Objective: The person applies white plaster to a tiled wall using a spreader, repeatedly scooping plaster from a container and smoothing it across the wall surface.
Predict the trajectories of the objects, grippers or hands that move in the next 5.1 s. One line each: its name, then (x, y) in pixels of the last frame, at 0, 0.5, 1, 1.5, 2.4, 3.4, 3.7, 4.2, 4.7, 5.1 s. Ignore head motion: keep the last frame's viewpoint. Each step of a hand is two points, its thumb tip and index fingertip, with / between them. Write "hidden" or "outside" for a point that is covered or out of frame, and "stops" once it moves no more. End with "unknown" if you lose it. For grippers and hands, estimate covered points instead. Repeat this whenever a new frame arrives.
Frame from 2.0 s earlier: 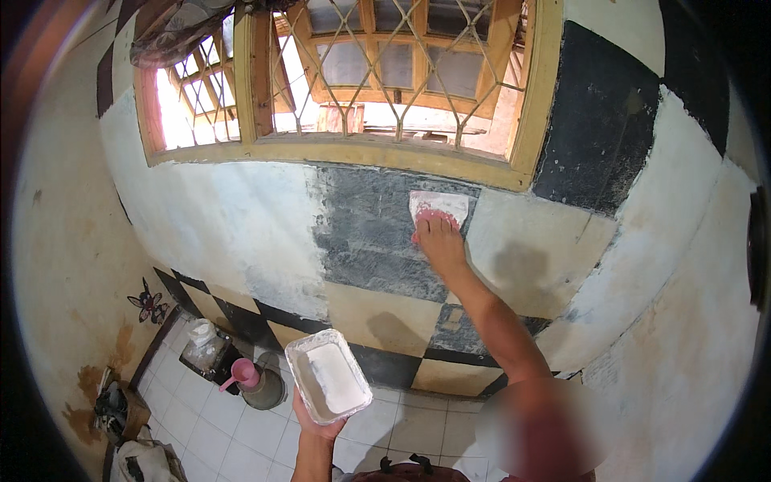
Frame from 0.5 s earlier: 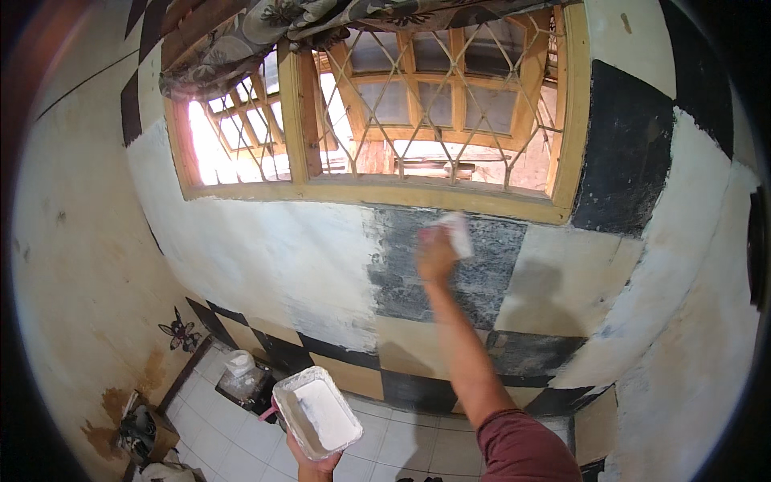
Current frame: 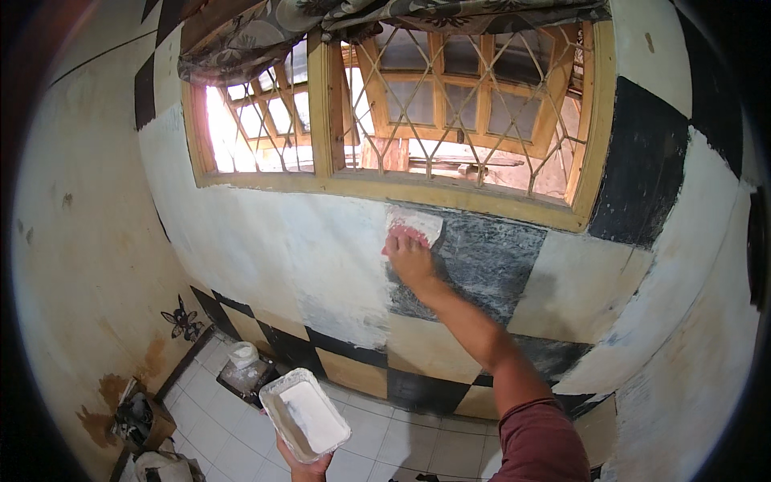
rectangular plaster container: (305, 415) (323, 406) (319, 410) (340, 412) (394, 379) (408, 379) (399, 376) (379, 366) (362, 377) (350, 371)
red plastic spreader: (412, 231) (445, 248) (406, 258) (461, 246) (407, 365) (436, 363) (434, 366) (433, 334) (437, 241) (441, 248)
left hand: (279, 417)/(296, 396) (291, 406)/(311, 387) (292, 410)/(313, 391) (311, 412)/(330, 393) (369, 374)/(394, 357) (381, 372)/(409, 358) (372, 369)/(400, 357) (353, 359)/(383, 349) (337, 373)/(362, 357) (321, 368)/(345, 353)
right hand: (389, 249)/(399, 245) (421, 271)/(427, 256) (401, 282)/(403, 274) (463, 265)/(462, 253) (417, 358)/(418, 358) (447, 355)/(440, 358) (450, 358)/(441, 360) (439, 347)/(440, 337) (436, 259)/(438, 255) (425, 268)/(430, 265)

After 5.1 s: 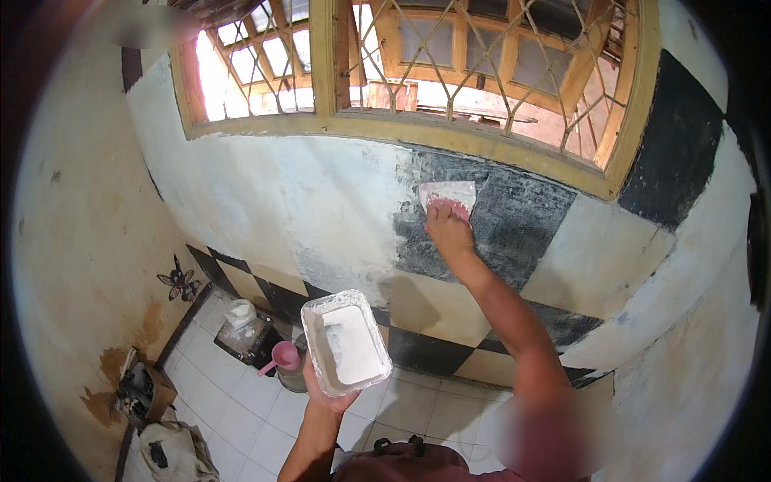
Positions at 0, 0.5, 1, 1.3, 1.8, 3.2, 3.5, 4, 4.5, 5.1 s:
rectangular plaster container: (346, 342) (287, 348) (280, 350) (272, 354) (264, 351) (305, 336) (298, 337) (324, 335) (326, 339) (329, 325)
red plastic spreader: (447, 201) (393, 183) (493, 205) (473, 191) (363, 166) (427, 194) (399, 191) (485, 208) (475, 229) (350, 300)
left hand: (313, 339)/(339, 321) (265, 339)/(292, 320) (253, 348)/(276, 330) (245, 352)/(266, 333) (242, 347)/(265, 328) (271, 333)/(300, 314) (270, 330)/(300, 311) (296, 330)/(324, 314) (298, 331)/(327, 318) (300, 319)/(330, 302)
right hand: (429, 222)/(434, 220) (383, 203)/(391, 192) (475, 219)/(484, 212) (447, 189)/(455, 183) (369, 185)/(371, 176) (400, 209)/(409, 198) (385, 211)/(394, 193) (465, 231)/(468, 222) (478, 238)/(484, 231) (364, 282)/(360, 277)

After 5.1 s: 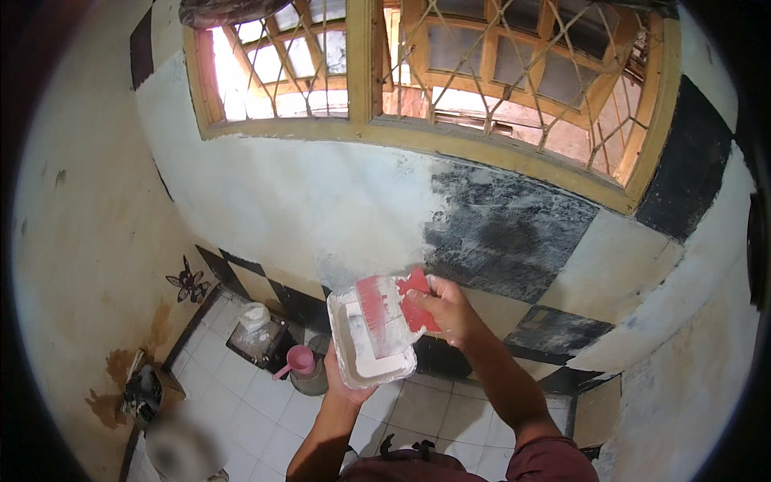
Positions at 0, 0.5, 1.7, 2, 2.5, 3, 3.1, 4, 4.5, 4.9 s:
rectangular plaster container: (371, 334) (385, 337) (332, 355) (344, 351) (334, 359) (316, 361) (320, 360) (328, 361) (308, 365) (358, 355)
red plastic spreader: (395, 310) (439, 312) (381, 162) (541, 215) (474, 201) (472, 206) (490, 196) (582, 235) (408, 181) (601, 249)
left hand: (342, 328)/(372, 310) (361, 330)/(386, 316) (301, 357)/(323, 339) (317, 349)/(343, 333) (307, 354)/(332, 339) (291, 361)/(313, 343) (296, 359)/(319, 342) (301, 359)/(326, 343) (286, 365)/(308, 348) (329, 349)/(356, 335)
right hand: (410, 292)/(404, 286) (452, 300)/(447, 299) (376, 201)/(368, 188) (536, 245)/(529, 229) (472, 226)/(465, 205) (468, 231)/(464, 210) (481, 226)/(478, 205) (565, 228)/(577, 225) (407, 209)/(408, 199) (589, 264)/(591, 259)

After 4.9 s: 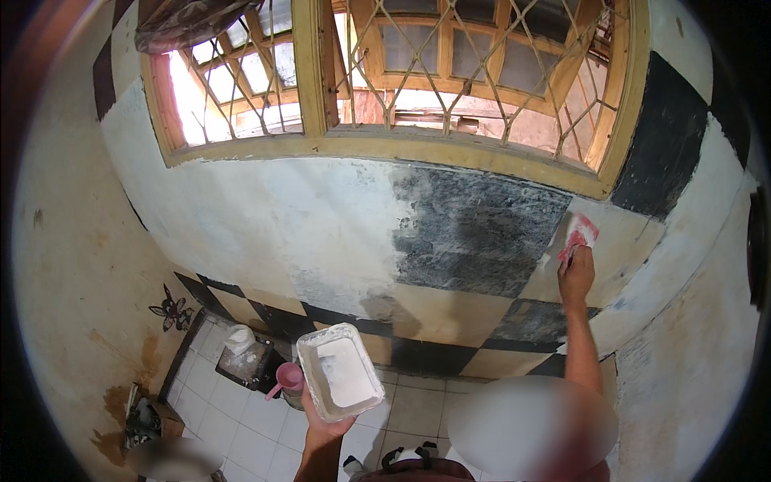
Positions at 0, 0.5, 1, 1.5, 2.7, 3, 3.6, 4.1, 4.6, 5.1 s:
rectangular plaster container: (340, 372) (303, 392) (317, 383) (322, 383) (306, 387) (307, 386) (315, 379) (329, 378) (338, 376) (331, 377)
red plastic spreader: (578, 237) (374, 197) (431, 223) (423, 229) (426, 216) (406, 223) (344, 211) (446, 223) (429, 201) (511, 228)
left hand: (310, 370)/(335, 353) (274, 392)/(295, 373) (289, 383)/(313, 365) (290, 384)/(313, 364) (279, 389)/(301, 371) (282, 386)/(303, 369) (287, 382)/(308, 362) (304, 378)/(328, 358) (308, 373)/(333, 354) (295, 375)/(321, 355)
right hand: (567, 253)/(569, 249) (355, 221)/(356, 213) (423, 250)/(420, 241) (415, 249)/(412, 243) (410, 240)/(411, 232) (399, 245)/(402, 236) (347, 247)/(349, 243) (445, 251)/(444, 241) (417, 235)/(416, 213) (489, 226)/(491, 225)

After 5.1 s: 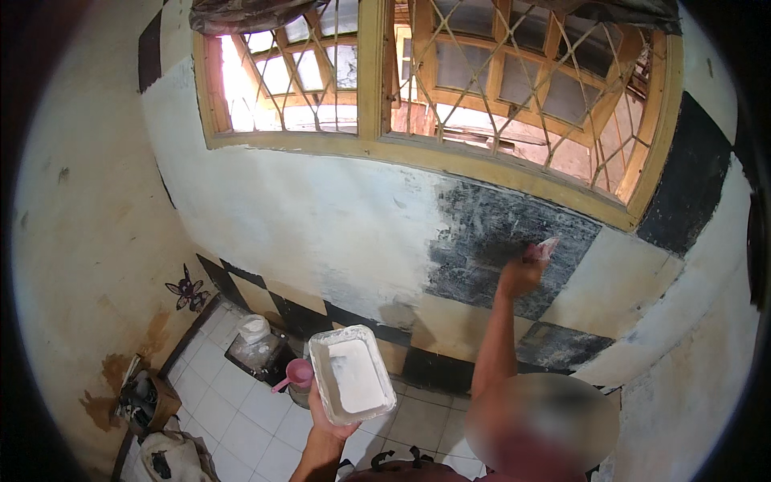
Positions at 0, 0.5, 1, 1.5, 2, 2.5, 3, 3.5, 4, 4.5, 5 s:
rectangular plaster container: (352, 375) (349, 369) (370, 361) (365, 362) (365, 362) (369, 364) (374, 367) (374, 368) (377, 365) stops
red plastic spreader: (540, 251) (462, 243) (470, 238) (419, 288) (388, 363) (381, 364) (381, 369) (386, 364) (388, 350) (393, 362) (385, 353)
left hand: (316, 369)/(345, 352) (319, 365)/(345, 349) (339, 357)/(368, 339) (337, 357)/(362, 342) (340, 357)/(366, 343) (343, 357)/(376, 348) (350, 360)/(381, 352) (348, 360)/(379, 352) (349, 358)/(380, 351) stops
right hand: (519, 248)/(521, 246) (447, 259)/(447, 251) (449, 257)/(452, 250) (430, 291)/(426, 287) (392, 348)/(393, 352) (384, 345)/(385, 353) (381, 349)/(381, 356) (387, 348)/(385, 353) (394, 334)/(396, 342) (396, 344)/(394, 351) (390, 339)/(394, 342)

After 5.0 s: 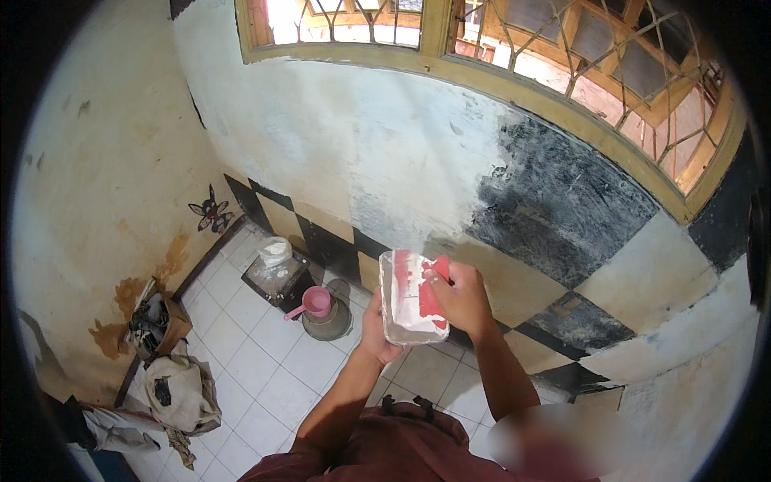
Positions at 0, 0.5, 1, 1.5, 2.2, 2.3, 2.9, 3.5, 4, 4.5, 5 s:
rectangular plaster container: (411, 299) (405, 282) (404, 279) (357, 273) (326, 279) (331, 280) (358, 281) (362, 277) (353, 276) (345, 277) (344, 270)
red plastic spreader: (420, 290) (443, 272) (472, 250) (467, 266) (473, 267) (486, 258) (473, 258) (526, 171) (519, 149) (537, 255) (451, 159)
left hand: (379, 286)/(414, 281) (375, 272)/(408, 262) (377, 268)/(408, 258) (328, 262)/(359, 256) (301, 270)/(326, 264) (306, 271)/(332, 267) (333, 269)/(359, 266) (338, 266)/(362, 264) (327, 267)/(354, 263) (323, 267)/(347, 262) (320, 262)/(346, 258)
right hand: (430, 276)/(431, 280) (467, 263)/(458, 260) (484, 262)/(483, 256) (471, 268)/(473, 267) (479, 269)/(478, 269) (493, 255)/(491, 256) (481, 258)/(475, 257) (509, 186)/(513, 186) (492, 168)/(500, 167) (530, 253)/(534, 251) (438, 173)/(446, 168)

